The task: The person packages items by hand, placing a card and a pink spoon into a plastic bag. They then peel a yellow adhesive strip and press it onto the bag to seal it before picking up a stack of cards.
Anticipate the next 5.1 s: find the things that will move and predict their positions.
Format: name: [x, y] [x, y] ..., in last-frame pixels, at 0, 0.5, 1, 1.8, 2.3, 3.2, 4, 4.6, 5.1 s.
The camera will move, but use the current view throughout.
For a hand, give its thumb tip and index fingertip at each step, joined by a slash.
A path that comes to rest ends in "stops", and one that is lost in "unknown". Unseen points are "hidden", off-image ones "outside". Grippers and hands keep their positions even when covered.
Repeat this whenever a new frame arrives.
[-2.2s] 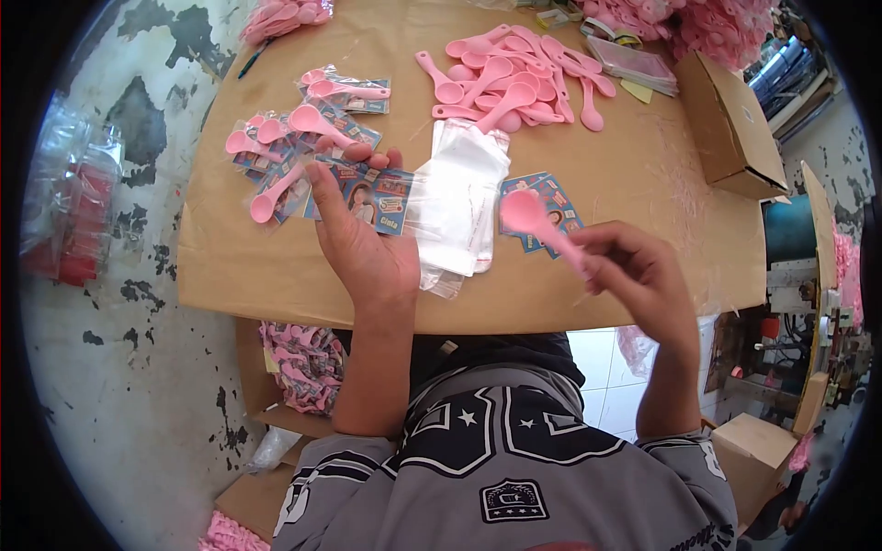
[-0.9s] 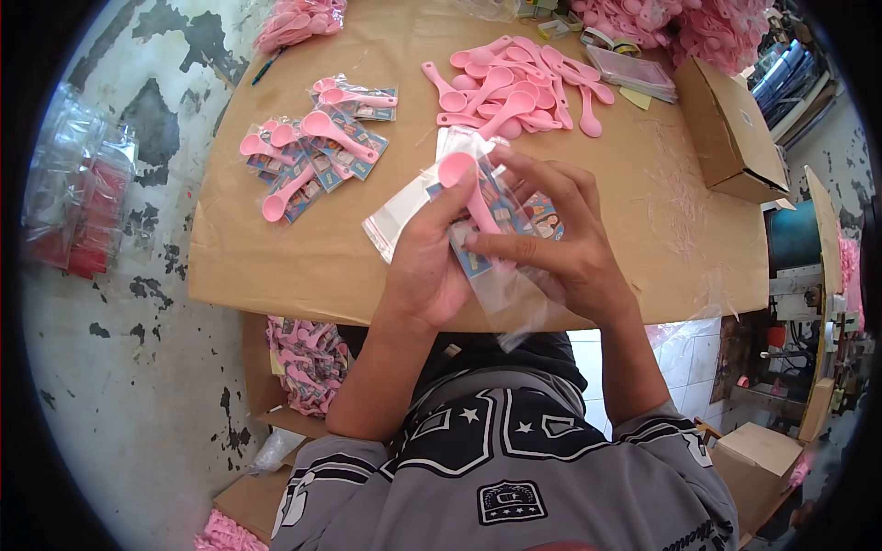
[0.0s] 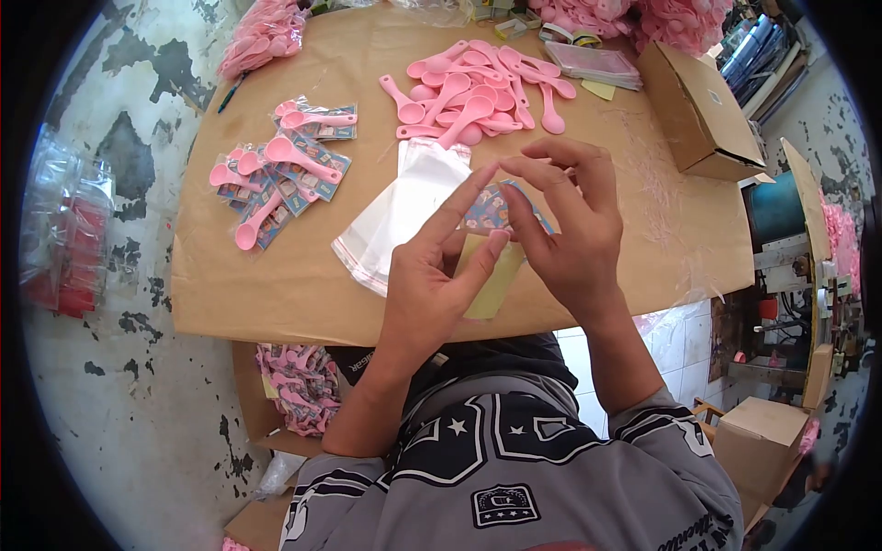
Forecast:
pink plastic spoon: [500, 234] [510, 261] [459, 213] [493, 221] [474, 217] hidden [268, 153] stops
blue picture card with yellow back: [488, 273] [495, 287] [458, 253] [502, 262] [480, 254] [299, 173] [271, 164] stops
clear plastic bag: [491, 256] [498, 272] [459, 242] [501, 259] [480, 251] [298, 170] [270, 160] stops
clear plastic bag: hidden hidden hidden hidden hidden hidden [396, 230] [392, 209] [351, 194]
left hand: [505, 242]/[481, 170] [503, 266]/[472, 187] [460, 222]/[456, 200] [461, 241]/[470, 230] [458, 234]/[432, 168] [306, 185]/[316, 162] [393, 215]/[371, 209] [361, 189]/[361, 182] [333, 194]/[343, 190]
right hand: [514, 192]/[520, 163] [616, 144]/[623, 130] [665, 161]/[665, 135] [540, 226]/[529, 228] [509, 224]/[523, 185] [528, 236]/[549, 213] [645, 208]/[637, 179] [577, 221]/[588, 196] [527, 227]/[549, 197]

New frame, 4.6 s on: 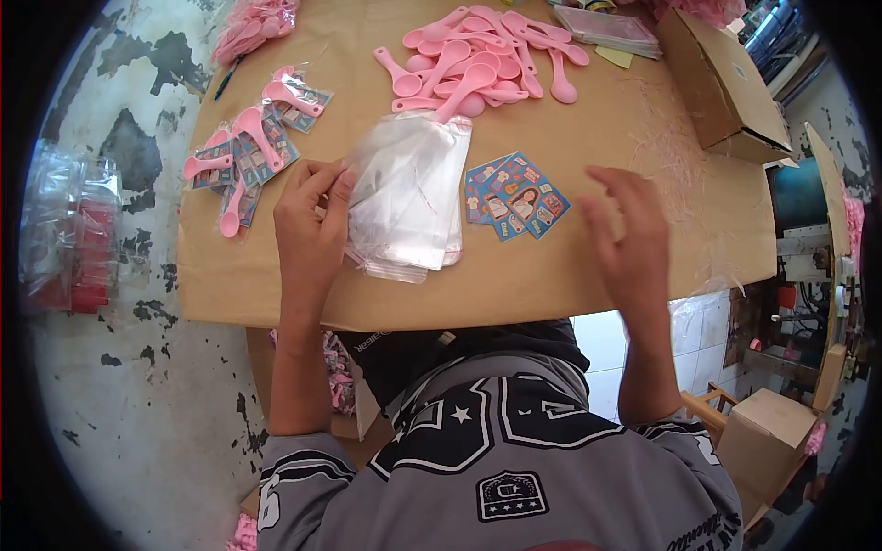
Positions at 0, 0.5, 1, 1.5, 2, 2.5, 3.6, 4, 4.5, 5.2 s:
blue picture card with yellow back: [531, 201] [536, 193] [544, 176] [386, 242] [429, 194] [473, 178] [434, 196] [442, 227] [422, 256] [387, 269]
clear plastic bag: [383, 190] [342, 176] [353, 184] [367, 184] [283, 199] [340, 185] [424, 196] [460, 251] [455, 275] [411, 275]
left hand: [348, 170]/[350, 162] [322, 177]/[334, 172] [335, 185]/[342, 178] [341, 182]/[350, 180] [277, 190]/[282, 171] [332, 171]/[339, 147] [435, 177]/[434, 145] [428, 199]/[414, 144] [428, 235]/[424, 172] [348, 229]/[371, 197]
right hand: [588, 201]/[600, 173] [533, 206]/[558, 173] [544, 189]/[559, 168] [406, 254]/[402, 228] [440, 207]/[444, 196] [489, 196]/[488, 183] [495, 215]/[496, 197] [487, 246]/[477, 224] [465, 267]/[489, 269] [547, 35]/[548, 14]

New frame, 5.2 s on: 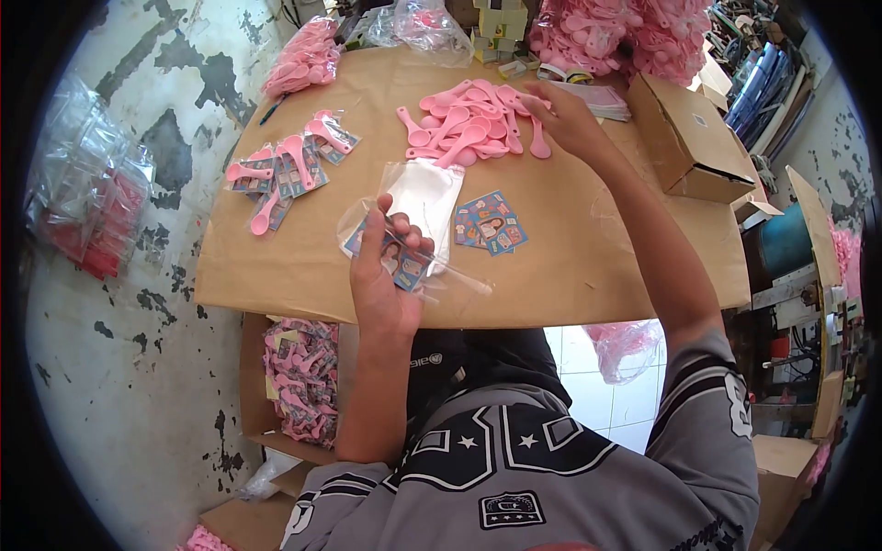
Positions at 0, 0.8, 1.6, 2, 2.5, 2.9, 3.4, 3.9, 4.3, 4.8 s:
pink plastic spoon: hidden hidden [517, 170] [448, 224] [423, 207] [419, 206] [454, 218] [481, 213] [487, 236] [483, 237]
blue picture card with yellow back: [390, 252] [374, 244] [336, 212] [368, 200] [423, 204] [413, 204] [438, 211] [463, 216] [464, 235] [461, 235]
clear plastic bag: [407, 258] [389, 249] [340, 213] [375, 204] [435, 209] [428, 215] [454, 235] [466, 204] [465, 217] [464, 222]
left hand: [368, 214]/[387, 199] [359, 211]/[374, 198] [307, 189]/[319, 172] [337, 180]/[356, 160] [404, 180]/[429, 163] [398, 174]/[423, 157] [416, 183]/[452, 172] [474, 210]/[475, 187] [481, 238]/[473, 186] [475, 238]/[474, 201]
right hand: [522, 101]/[526, 85] [526, 129]/[523, 110] [560, 172]/[566, 169] [490, 239]/[491, 234] [458, 242]/[479, 215] [506, 256]/[494, 238] [470, 235]/[452, 210] [507, 208]/[533, 168] [501, 193]/[498, 169] [567, 157]/[568, 151]

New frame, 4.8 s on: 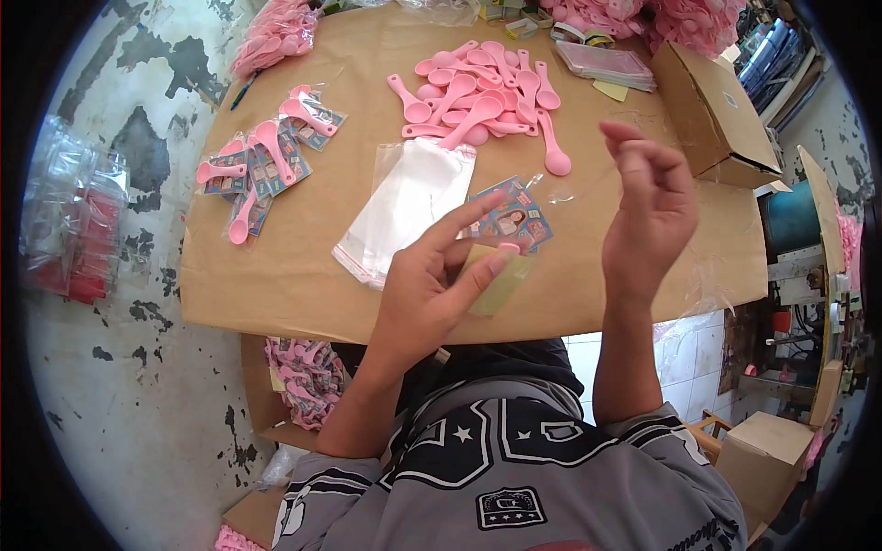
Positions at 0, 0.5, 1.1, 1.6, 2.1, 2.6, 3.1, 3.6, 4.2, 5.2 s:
pink plastic spoon: [509, 248] [489, 222] [493, 234] [504, 242] [305, 147] stops
blue picture card with yellow back: [496, 280] [478, 258] [500, 274] [504, 262] [310, 157] stops
clear plastic bag: [500, 262] [479, 249] [500, 273] [504, 258] [306, 154] stops
blue picture card with yellow back: [514, 218] [514, 218] [514, 218] [514, 218] [514, 218] [516, 212] [524, 211] [519, 208] [546, 190] [485, 222]
clear plastic bag: hidden hidden hidden hidden hidden [367, 192] [366, 195] [369, 190] [371, 219] [372, 211]
left hand: [504, 259]/[498, 205] [480, 231]/[485, 207] [460, 248]/[466, 238] [484, 271]/[480, 196] [335, 181]/[316, 155] [368, 207]/[362, 215] [325, 199]/[332, 192] [359, 196]/[349, 167] [374, 208]/[378, 191] [375, 204]/[378, 176]
right hand: [622, 157]/[624, 149] [524, 229]/[515, 216] [541, 240]/[528, 239] [536, 243]/[542, 196] [559, 210]/[570, 197] [530, 227]/[545, 197] [584, 216]/[579, 198] [527, 229]/[545, 196] [544, 210]/[563, 194] [502, 218]/[499, 204]

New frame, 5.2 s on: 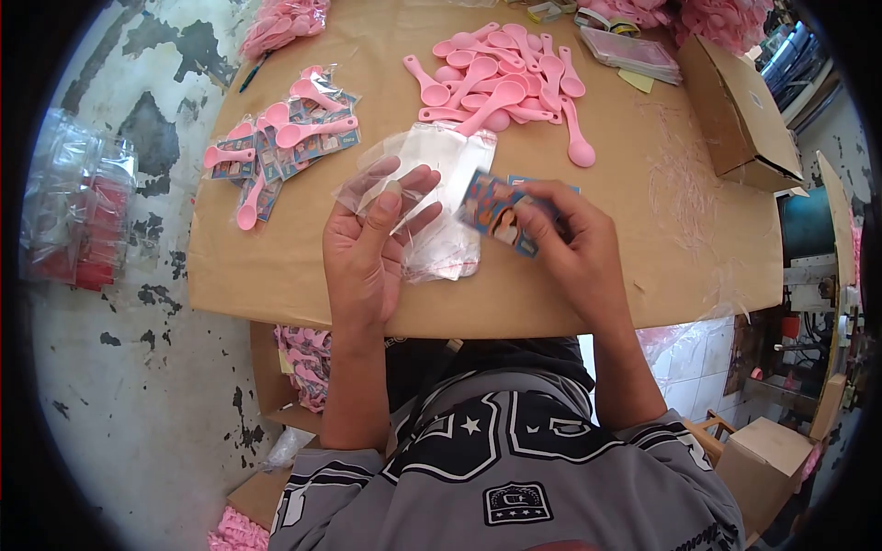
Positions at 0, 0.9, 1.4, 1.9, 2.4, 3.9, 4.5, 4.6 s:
pink plastic spoon: [569, 73] [569, 73] [569, 73] [569, 73] [569, 73] [514, 275] [426, 243] [432, 233]
blue picture card with yellow back: [506, 215] [470, 215] [466, 208] [439, 232] [410, 227] [348, 223] [430, 255] [435, 246]
clear plastic bag: [386, 200] [445, 220] [480, 225] [471, 252] [442, 245] [369, 227] [452, 258] [457, 250]
left hand: [388, 193]/[392, 162] [441, 203]/[444, 167] [482, 220]/[474, 173] [433, 197]/[414, 126] [416, 190]/[428, 155] [305, 207]/[330, 169] [396, 218]/[429, 182] [407, 212]/[437, 179]
right hand: [524, 211]/[521, 196] [513, 228]/[508, 203] [504, 219]/[502, 212] [484, 255]/[495, 249] [480, 267]/[493, 244] [537, 298]/[533, 283] [489, 284]/[516, 275] [491, 276]/[522, 269]

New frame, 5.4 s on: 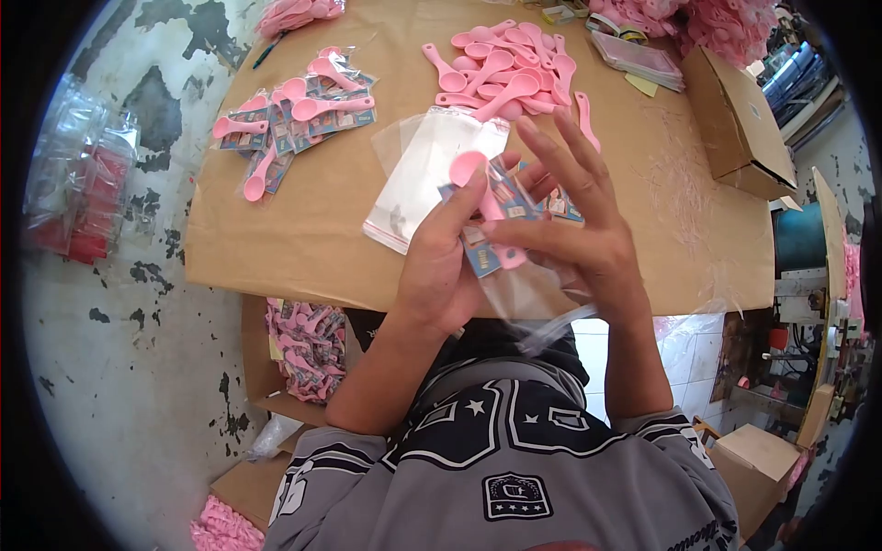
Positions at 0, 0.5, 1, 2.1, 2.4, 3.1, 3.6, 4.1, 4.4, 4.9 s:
pink plastic spoon: [488, 205] [523, 196] [545, 219] [529, 187] [540, 196] [528, 205] [549, 193] [320, 109] [335, 143] [335, 143]
blue picture card with yellow back: [492, 220] [516, 240] [531, 257] [528, 228] [535, 234] [533, 253] [535, 233] [314, 134] [340, 148] [340, 148]
clear plastic bag: [511, 262] [520, 222] [539, 238] [529, 222] [536, 229] [533, 253] [536, 230] [316, 128] [336, 147] [336, 147]
blue picture card with yellow back: [560, 204] [560, 204] [560, 204] [560, 204] [560, 204] [560, 204] [560, 204] [560, 204] [555, 188] [615, 173]
clear plastic bag: hidden hidden hidden hidden hidden hidden hidden [422, 180] [410, 173] [393, 195]
left hand: [473, 168]/[520, 155] [527, 202]/[528, 170] [547, 226]/[540, 159] [513, 197]/[516, 172] [522, 202]/[527, 182] [497, 212]/[500, 200] [518, 207]/[501, 150] [325, 118]/[317, 94] [407, 180]/[377, 192] [381, 168]/[370, 163]
right hand: [524, 232]/[497, 210] [541, 217]/[560, 153] [575, 176]/[580, 150] [565, 200]/[559, 186] [574, 204]/[565, 187] [573, 222]/[568, 222] [574, 209]/[584, 164] [603, 196]/[609, 173] [565, 211]/[570, 170] [613, 191]/[623, 179]

